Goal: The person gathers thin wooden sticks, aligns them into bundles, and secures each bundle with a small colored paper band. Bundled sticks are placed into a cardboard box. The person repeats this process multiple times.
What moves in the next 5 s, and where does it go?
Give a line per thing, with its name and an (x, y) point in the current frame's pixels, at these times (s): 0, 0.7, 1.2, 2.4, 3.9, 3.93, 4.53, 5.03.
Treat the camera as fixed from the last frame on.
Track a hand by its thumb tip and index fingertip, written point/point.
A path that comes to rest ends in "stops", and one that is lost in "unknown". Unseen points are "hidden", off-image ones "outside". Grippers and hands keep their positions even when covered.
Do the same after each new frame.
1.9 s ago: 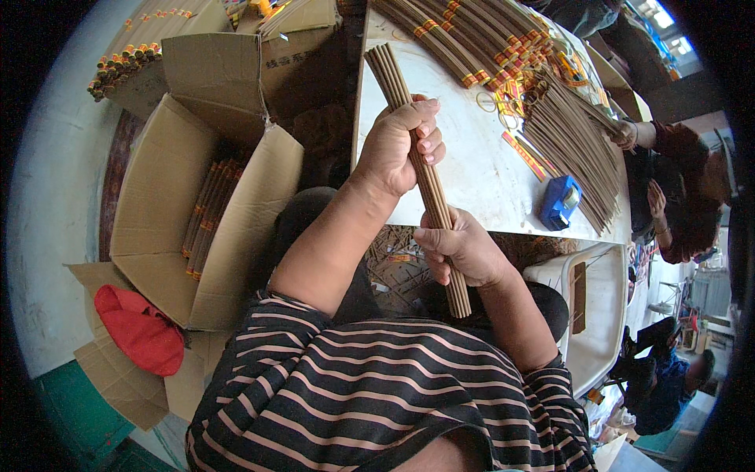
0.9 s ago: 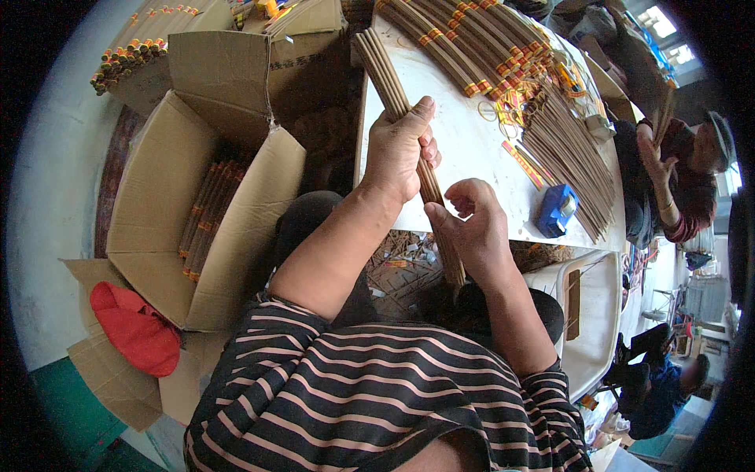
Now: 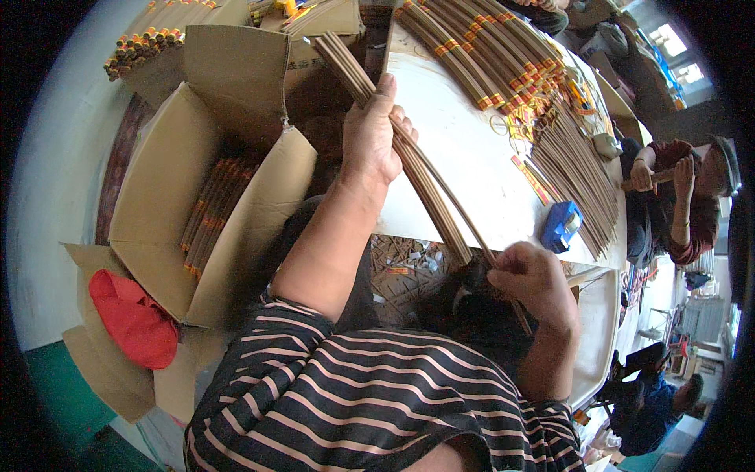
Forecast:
bundle of thin wooden sticks: (403, 147) (425, 162) (420, 169) (428, 151) (425, 166) stops
single thin wooden stick: (458, 206) (476, 178) (485, 183) stops
single thin wooden stick: (454, 204) (477, 178) (480, 180) (480, 180) (490, 179) (490, 180) (436, 135) (427, 136)
left hand: (388, 76)/(387, 105) (431, 104)/(424, 112) (427, 100)/(418, 108) (446, 114)/(432, 128) (419, 96)/(416, 120) (420, 96)/(416, 120) (407, 94)/(417, 119) (402, 95)/(417, 119)
right hand: (497, 276)/(502, 270) (465, 191)/(462, 203) (414, 234)/(427, 233) (419, 222)/(434, 223) (496, 203)/(502, 203) (497, 203)/(502, 203) (460, 211)/(464, 197) (450, 211)/(451, 196)

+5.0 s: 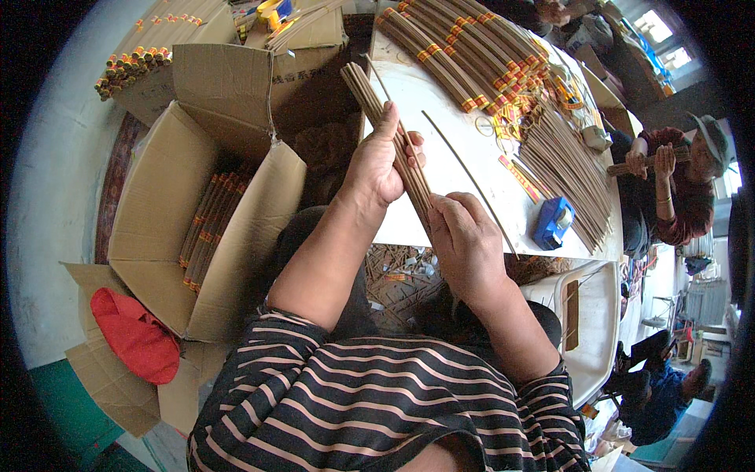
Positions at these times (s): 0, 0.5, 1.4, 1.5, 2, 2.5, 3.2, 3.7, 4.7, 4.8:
bundle of thin wooden sticks: (409, 175) (409, 175) (409, 107) (436, 103) (464, 122) (460, 183) (491, 164) (478, 153) (470, 133) (463, 127)
left hand: (382, 104)/(398, 127) (385, 102)/(400, 128) (459, 76)/(426, 89) (491, 104)/(462, 107) (506, 128)/(484, 135) (512, 114)/(485, 153) (553, 191)/(533, 196) (539, 173)/(516, 170) (528, 207)/(495, 205) (528, 202)/(492, 202)
right hand: (435, 215)/(435, 201) (433, 219)/(433, 201) (455, 235)/(468, 204) (463, 239)/(472, 213) (462, 231)/(483, 193) (427, 282)/(437, 276) (429, 209)/(431, 196) (428, 199)/(431, 190) (425, 256)/(425, 241) (422, 261)/(426, 247)

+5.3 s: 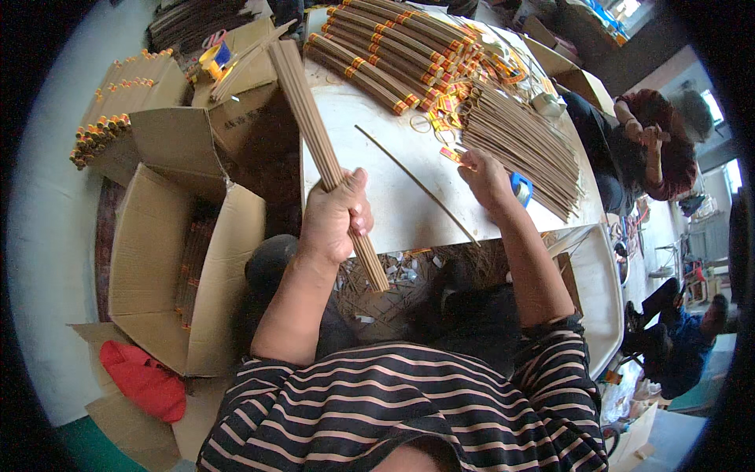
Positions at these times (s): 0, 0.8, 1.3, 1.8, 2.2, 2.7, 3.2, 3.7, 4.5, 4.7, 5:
bundle of thin wooden sticks: (329, 169) (336, 173) (335, 173) (336, 166) (335, 167) (338, 175) (339, 172) (341, 174) (346, 173) (357, 176) (376, 188)
red and yellow paper band: (462, 163) (455, 182) stops
red and yellow paper band: hidden hidden hidden (451, 108) (455, 108) (458, 178) (451, 178) (450, 174) (462, 158) (447, 168) (418, 235)
left hand: (361, 172)/(351, 184) (366, 175)/(355, 188) (364, 175)/(356, 194) (367, 176)/(360, 193) (366, 176)/(359, 192) (369, 182)/(360, 194) (371, 180)/(362, 192) (372, 182)/(362, 194) (378, 184)/(367, 197) (388, 188)/(384, 195) (406, 210)/(406, 217)
right hand: (461, 169)/(464, 161) (455, 183)/(462, 181) (458, 140)/(459, 134) (443, 112)/(455, 113) (461, 107)/(465, 106) (488, 204)/(482, 194) (457, 187)/(463, 177) (456, 182)/(460, 178) (465, 167)/(474, 168) (450, 178)/(459, 183) (423, 246)/(427, 232)

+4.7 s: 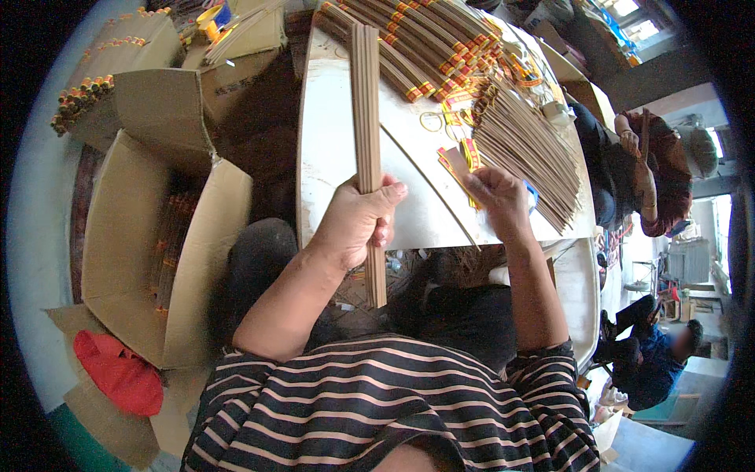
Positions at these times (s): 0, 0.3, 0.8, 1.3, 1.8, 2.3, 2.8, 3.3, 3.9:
bundle of thin wooden sticks: (369, 168) (395, 186) (426, 240) (421, 292) (412, 290) (405, 318) (405, 312) (403, 325) (412, 342)
red and yellow paper band: (460, 168) (429, 240) (443, 297) (421, 291) (420, 279) (406, 314) (411, 304) (405, 323) (412, 342)
left hand: (403, 186)/(397, 191) (427, 216)/(423, 222) (451, 289)/(430, 287) (425, 322)/(427, 309) (419, 316)/(416, 310) (406, 348)/(407, 341) (413, 338)/(413, 330) (406, 355)/(407, 346) (420, 360)/(414, 343)
right hand: (463, 180)/(470, 185) (432, 252)/(439, 239) (442, 283)/(435, 287) (437, 305)/(437, 304) (426, 291)/(432, 296) (412, 322)/(419, 324) (417, 315)/(424, 319) (414, 331)/(420, 338) (421, 350)/(424, 352)

